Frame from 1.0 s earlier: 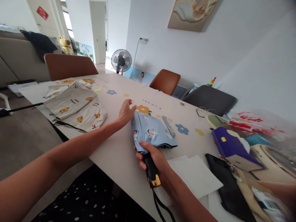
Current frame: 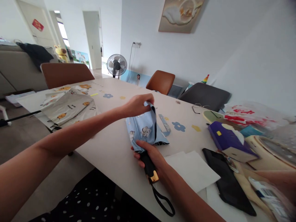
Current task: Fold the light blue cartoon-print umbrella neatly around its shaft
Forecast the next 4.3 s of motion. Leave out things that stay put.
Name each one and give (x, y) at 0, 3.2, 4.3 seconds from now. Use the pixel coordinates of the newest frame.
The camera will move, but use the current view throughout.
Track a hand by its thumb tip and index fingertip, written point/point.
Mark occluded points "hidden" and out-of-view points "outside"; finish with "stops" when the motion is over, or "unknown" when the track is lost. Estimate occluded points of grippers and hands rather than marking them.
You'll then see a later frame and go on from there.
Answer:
light blue cartoon-print umbrella: (144, 132) (131, 138) (131, 135)
left hand: (149, 108)/(154, 107) (120, 110)/(126, 106) (123, 108)/(127, 107)
right hand: (137, 139)/(135, 145) (125, 157)/(127, 175) (127, 147)/(123, 148)

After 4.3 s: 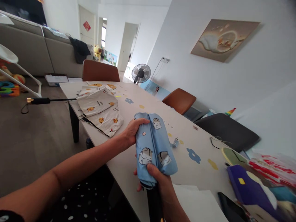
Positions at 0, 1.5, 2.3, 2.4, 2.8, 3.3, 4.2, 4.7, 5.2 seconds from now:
light blue cartoon-print umbrella: (152, 151) (146, 123) (147, 128) (147, 129) (149, 127) (149, 124) (148, 121) (154, 120) (158, 123)
left hand: (150, 122)/(152, 121) (149, 115)/(150, 118) (163, 127)/(166, 127) (163, 131)/(165, 132) (167, 122)/(168, 124) (137, 110)/(137, 108) (128, 113)/(124, 111) (122, 106)/(125, 102) (158, 120)/(160, 113)
right hand: (148, 163)/(140, 160) (142, 126)/(141, 129) (143, 127)/(139, 131) (143, 127)/(139, 132) (144, 127)/(139, 132) (142, 128)/(140, 132) (147, 125)/(146, 133) (151, 126)/(151, 132) (147, 128)/(147, 133)

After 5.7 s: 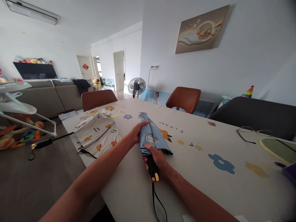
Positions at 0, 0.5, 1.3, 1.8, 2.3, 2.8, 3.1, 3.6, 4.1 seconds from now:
light blue cartoon-print umbrella: (150, 138) (149, 134) (150, 134) (149, 134) (152, 135) (153, 142) (154, 145) (153, 140) (149, 139)
left hand: (150, 123)/(151, 126) (146, 121)/(148, 122) (147, 120)/(148, 123) (149, 126)/(147, 125) (151, 127)/(154, 130) (150, 126)/(152, 120) (168, 140)/(174, 137) (164, 122)/(169, 121) (121, 131)/(125, 129)
right hand: (145, 144)/(145, 153) (145, 143)/(139, 142) (145, 143)/(146, 146) (146, 138)/(144, 143) (146, 141)/(142, 143) (141, 147)/(143, 151) (142, 147)/(143, 150) (142, 146)/(143, 150) (142, 144)/(143, 148)

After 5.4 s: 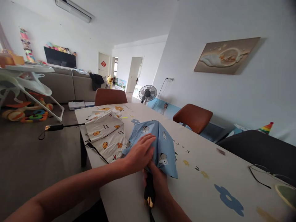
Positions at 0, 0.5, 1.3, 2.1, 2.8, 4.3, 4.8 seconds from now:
light blue cartoon-print umbrella: (156, 151) (153, 153) (149, 154) (147, 151) (166, 143) (147, 152) (149, 153)
left hand: (151, 147)/(156, 138) (153, 124)/(149, 116) (152, 131)/(149, 131) (146, 126)/(147, 130) (155, 150)/(156, 146) (146, 130)/(146, 130) (146, 132)/(146, 134)
right hand: (146, 159)/(146, 171) (145, 160)/(145, 176) (143, 163)/(143, 182) (143, 161)/(138, 166) (161, 150)/(159, 151) (142, 161)/(140, 161) (141, 164)/(141, 169)

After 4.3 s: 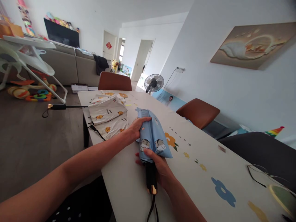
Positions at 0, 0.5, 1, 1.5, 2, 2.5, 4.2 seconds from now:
light blue cartoon-print umbrella: (151, 140) (153, 141) (149, 144) (149, 146) (151, 149) (155, 144) (159, 142)
left hand: (152, 118)/(152, 119) (151, 120)/(151, 123) (147, 115)/(147, 117) unknown
right hand: (145, 148)/(143, 148) (144, 151)/(143, 155) (141, 153)/(138, 154) (140, 153)/(141, 157) (141, 154)/(142, 153) (142, 152)/(142, 153) (143, 151)/(142, 154)

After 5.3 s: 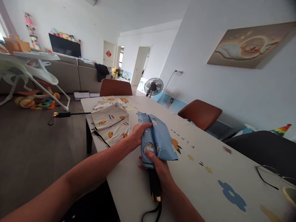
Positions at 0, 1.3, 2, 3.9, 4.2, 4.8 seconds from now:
light blue cartoon-print umbrella: (154, 142) (153, 144) (157, 148) (159, 150) (162, 155) (162, 151)
left hand: (153, 124)/(152, 125) (152, 123)/(157, 128) (155, 127)/(153, 130) (152, 130)/(149, 122) (172, 146)/(187, 150) (157, 122)/(159, 123)
right hand: (147, 150)/(146, 149) (156, 148)/(143, 145) (143, 156)/(145, 164) (145, 155)/(146, 159) stops

